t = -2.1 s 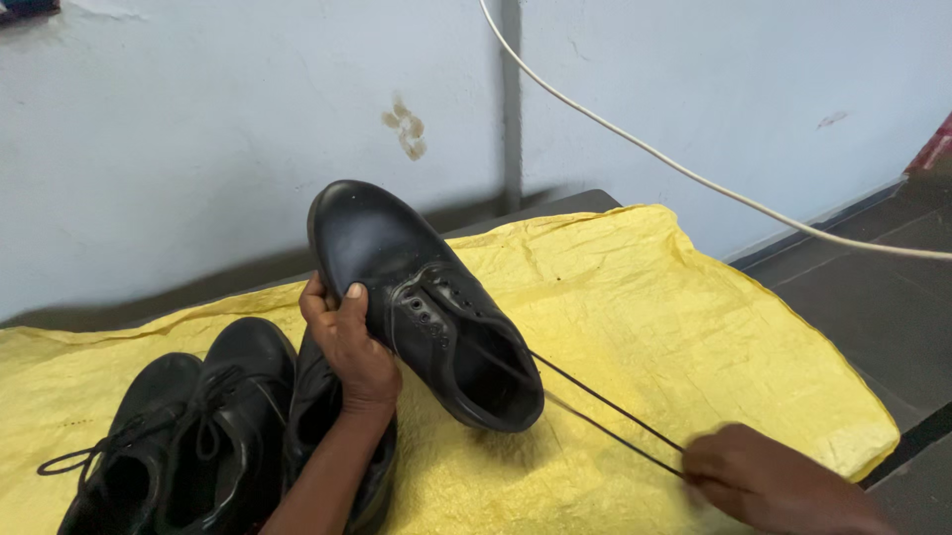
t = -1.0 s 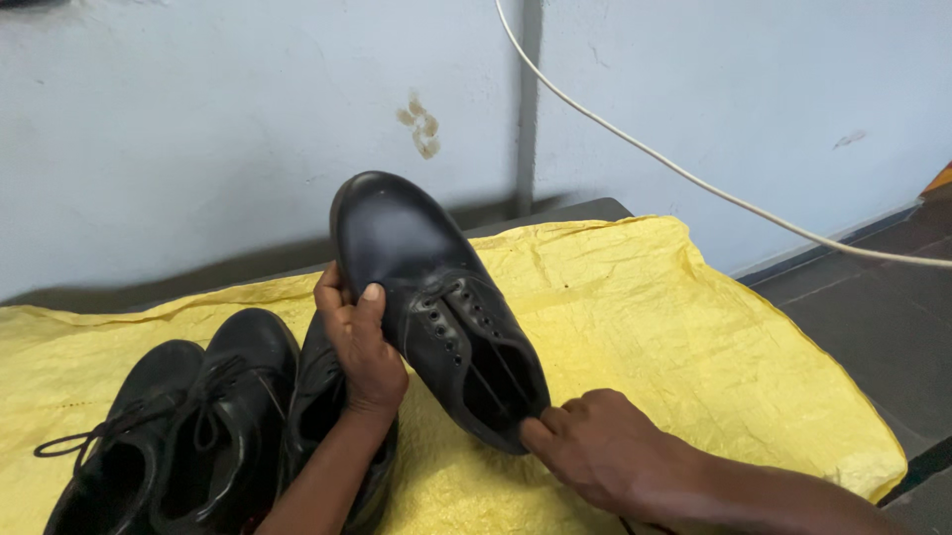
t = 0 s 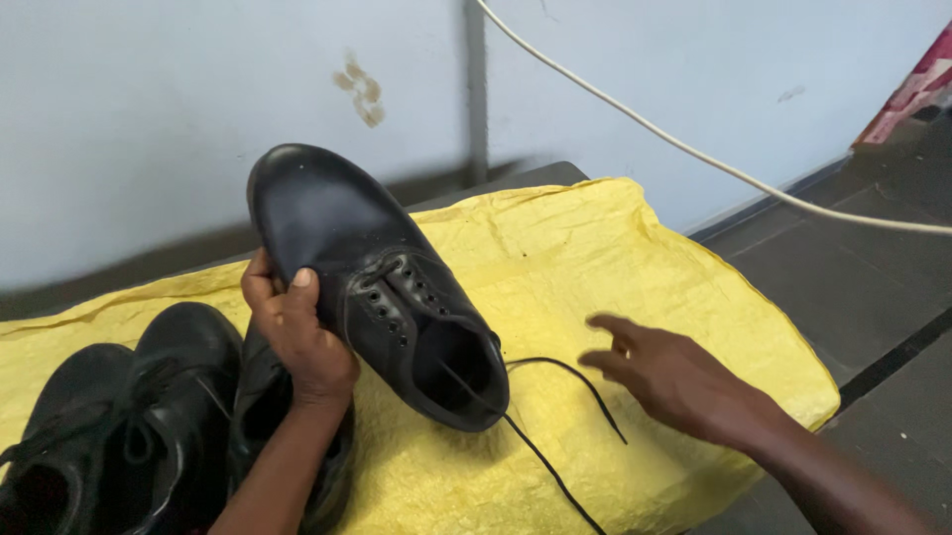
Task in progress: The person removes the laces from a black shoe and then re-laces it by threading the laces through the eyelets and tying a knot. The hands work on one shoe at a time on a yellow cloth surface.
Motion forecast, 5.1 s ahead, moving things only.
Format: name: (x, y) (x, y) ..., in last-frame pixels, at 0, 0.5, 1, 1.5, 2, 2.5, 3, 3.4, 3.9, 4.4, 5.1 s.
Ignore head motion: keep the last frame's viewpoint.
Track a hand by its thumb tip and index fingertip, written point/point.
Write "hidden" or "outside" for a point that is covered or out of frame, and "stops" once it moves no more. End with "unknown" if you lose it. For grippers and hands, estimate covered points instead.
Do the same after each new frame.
black leather shoe: (375, 282) (381, 285) (382, 285) (371, 278) (378, 276) (381, 272) (392, 275) (389, 278) (389, 269) (405, 260) (420, 260)
black shoelace: (510, 389) (519, 359) (503, 450) (518, 453) (519, 449) (519, 440) (521, 431) (523, 423) (531, 431) (506, 449) (387, 302)
left hand: (303, 276)/(286, 242) (303, 277)/(285, 241) (312, 281)/(291, 241) (323, 287)/(272, 245) (340, 287)/(284, 242) (348, 289)/(286, 246) (361, 296)/(294, 252) (364, 297)/(292, 254) (377, 283)/(273, 245) (419, 292)/(415, 289) (83, 344)/(83, 308)
right hand: (609, 373)/(602, 343) (607, 428)/(615, 425) (454, 359)/(445, 364) (410, 318)/(393, 307) (401, 306)/(396, 297) (413, 294)/(401, 287) (416, 302)/(405, 288) (478, 277)/(430, 286) (452, 303)/(431, 270) (440, 342)/(429, 279) (455, 310)/(466, 279)

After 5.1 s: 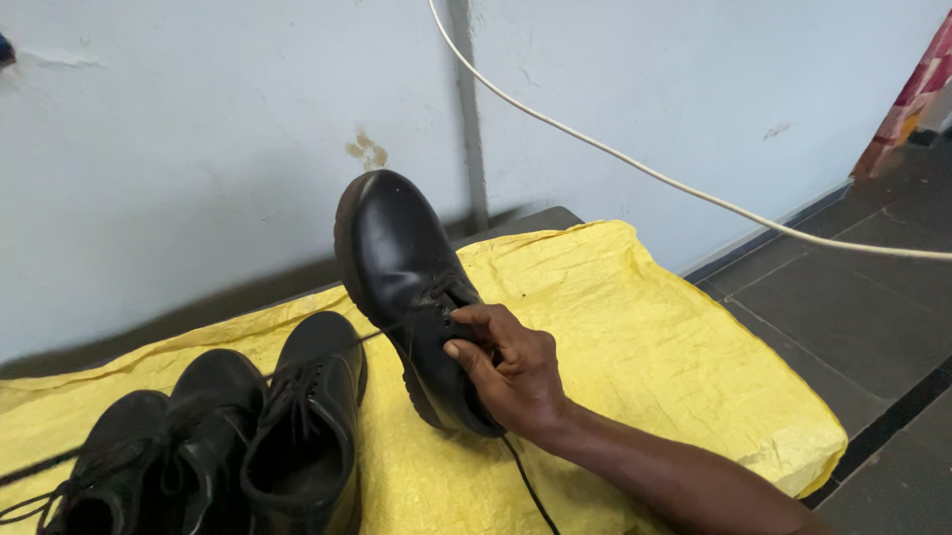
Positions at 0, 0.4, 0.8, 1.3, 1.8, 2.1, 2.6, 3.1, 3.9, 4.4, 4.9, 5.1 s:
black leather shoe: (416, 302) (394, 303) (409, 308) (401, 311) (392, 322) (394, 329) (380, 326) (380, 328) (346, 302) (359, 311) stops
black shoelace: (372, 336) (424, 319) (428, 350) (409, 444) (473, 475) (466, 473) (497, 398) (503, 396) (407, 391) (432, 396) stops
left hand: (139, 376)/(139, 350) (420, 371)/(395, 352) (425, 412)/(411, 407) (429, 326)/(299, 237) (390, 323)/(294, 249) (380, 328)/(292, 267) (367, 326)/(273, 268) (366, 323)/(273, 276) (333, 324)/(275, 305) (343, 340)/(307, 304) (351, 345)/(315, 304) (346, 346)/(308, 307)
right hand: (450, 346)/(459, 316) (444, 373)/(466, 328) (445, 368)/(473, 322) (433, 389)/(453, 361) (459, 421)/(448, 403) outside/(554, 527) (602, 383)/(544, 368) (547, 509)/(539, 495) (403, 290)/(401, 289) (403, 315)/(395, 301) (413, 314)/(407, 306) (411, 312)/(407, 304)

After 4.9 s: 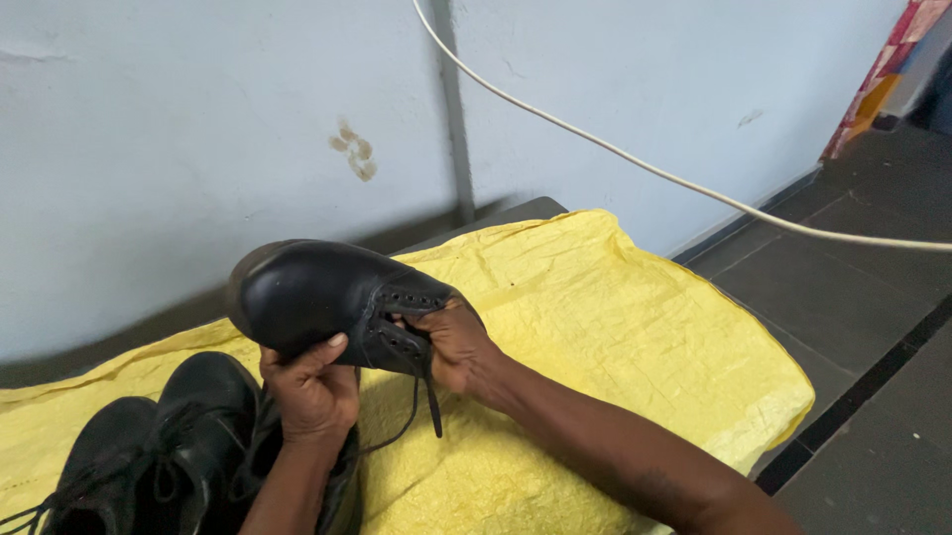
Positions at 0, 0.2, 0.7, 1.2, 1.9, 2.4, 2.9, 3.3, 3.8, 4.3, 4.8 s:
black leather shoe: (355, 306) (351, 306) (351, 309) (351, 307) (351, 310) (350, 311) (352, 310) (348, 309) (339, 306) (332, 312) (341, 327)
black shoelace: (428, 391) (428, 392) (428, 395) (429, 392) (424, 395) (424, 396) (423, 399) (423, 395) (413, 398) (405, 404) (335, 376)
left hand: (343, 339)/(304, 299) (337, 340)/(297, 303) (340, 348)/(302, 305) (340, 353)/(305, 313) (339, 353)/(310, 312) (332, 354)/(305, 312) (330, 349)/(306, 308) (324, 347)/(296, 303) (321, 340)/(272, 301) (358, 322)/(351, 308) (158, 332)/(168, 322)
right hand: (402, 308)/(396, 300) (400, 305)/(396, 298) (399, 309)/(396, 301) (397, 314)/(393, 308) (393, 316)/(394, 303) (396, 317)/(395, 309) (396, 315)/(396, 305) (399, 310)/(391, 300) (409, 295)/(398, 297) (395, 316)/(385, 321) (408, 301)/(385, 310)

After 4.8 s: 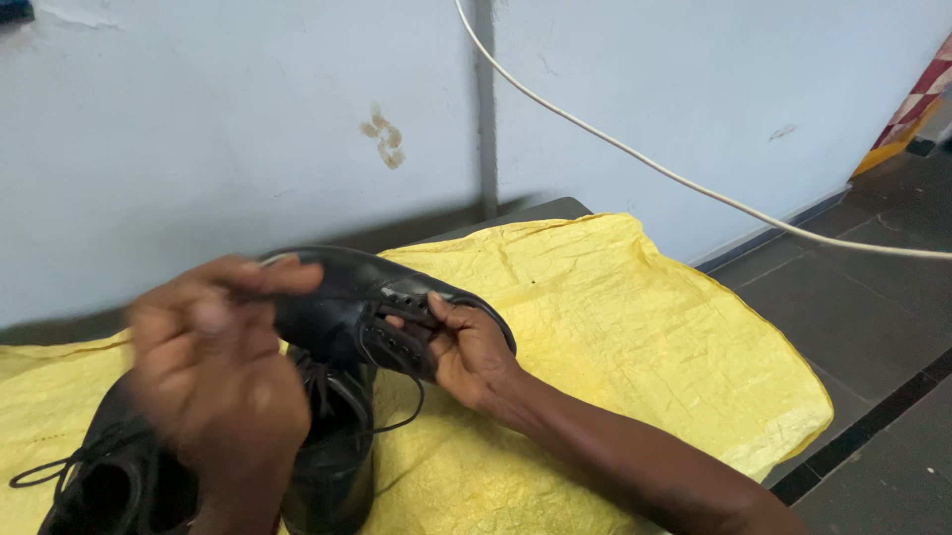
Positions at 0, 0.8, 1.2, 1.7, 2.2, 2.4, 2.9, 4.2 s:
black leather shoe: (369, 312) (355, 291) (329, 292) (397, 296) (388, 293) stops
black shoelace: (372, 357) (407, 382) (394, 405) (398, 418) (407, 443) (429, 424) (456, 366) (451, 289)
left hand: (211, 300)/(220, 291) (275, 266)/(272, 261) (258, 237)/(234, 242) (389, 226)/(352, 218) (363, 216)/(322, 214) (365, 217)/(326, 214) (371, 222)/(329, 214) (357, 219)/(320, 213)
right hand: (435, 291)/(412, 299) (442, 282)/(419, 284) (405, 315)/(433, 365) (422, 336)/(444, 339) (424, 433)/(454, 423) (419, 370)/(458, 362) (439, 313)/(440, 317) (540, 213)/(541, 210)

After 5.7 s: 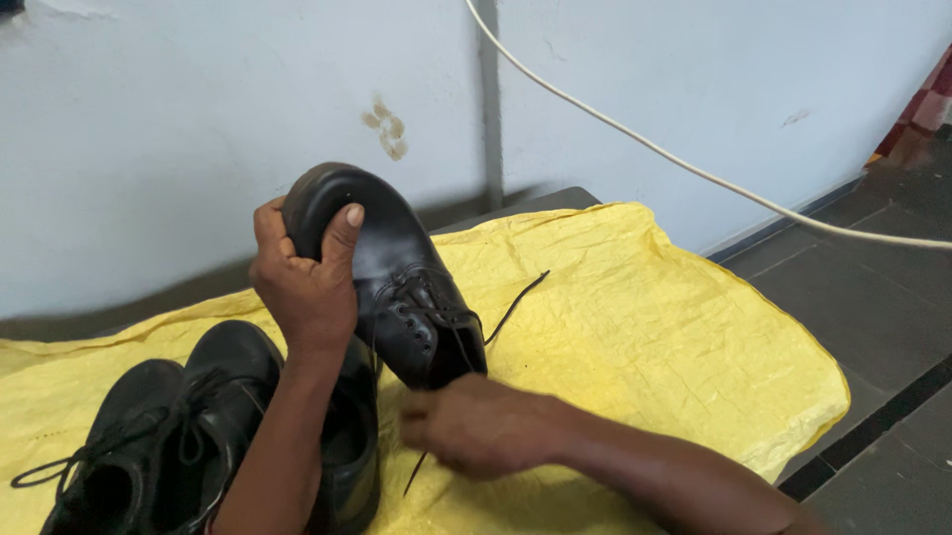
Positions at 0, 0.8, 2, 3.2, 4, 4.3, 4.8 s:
black leather shoe: (390, 285) (390, 289) (397, 283) (393, 282) (373, 274) (369, 277) (386, 279)
black shoelace: (470, 334) (472, 356) (430, 307) (424, 294) (415, 292) (417, 293) (434, 303)
left hand: (357, 204)/(315, 205) (357, 204)/(314, 201) (371, 204)/(322, 201) (365, 205)/(313, 202) (320, 193)/(278, 203) (316, 193)/(276, 204) (349, 200)/(295, 203)
right hand: (449, 457)/(426, 448) (455, 484)/(464, 478) (438, 313)/(437, 291) (436, 332)/(417, 308) (471, 310)/(445, 309) (430, 343)/(415, 344) (414, 338)/(404, 317)

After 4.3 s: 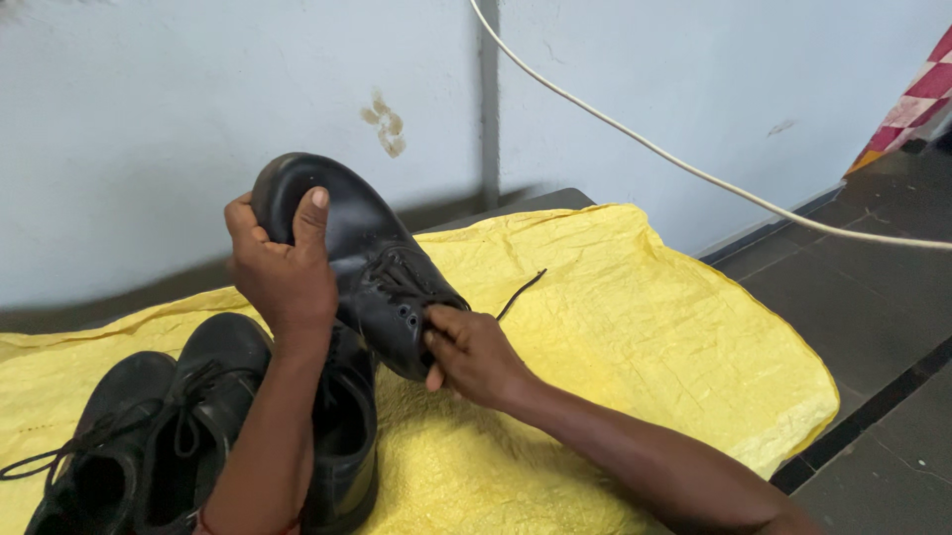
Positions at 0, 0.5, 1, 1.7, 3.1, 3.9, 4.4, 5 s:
black leather shoe: (370, 273) (388, 275) (385, 277) (386, 280) (395, 282) (398, 285) (393, 293) (403, 293)
black shoelace: (416, 291) (434, 301) (448, 317) (489, 365) (488, 352) (487, 355) (481, 395) (470, 407)
left hand: (320, 188)/(277, 198) (354, 195)/(298, 197) (346, 194)/(295, 198) (337, 196)/(290, 198) (359, 202)/(312, 195) (364, 203)/(310, 197) (363, 207)/(312, 198) (373, 209)/(317, 200)
right hand: (429, 341)/(414, 342) (413, 336)/(403, 315) (455, 398)/(468, 396) (629, 436)/(633, 429) (542, 278)/(536, 272) (537, 291)/(532, 283) (475, 379)/(471, 379) (469, 295)/(472, 292)

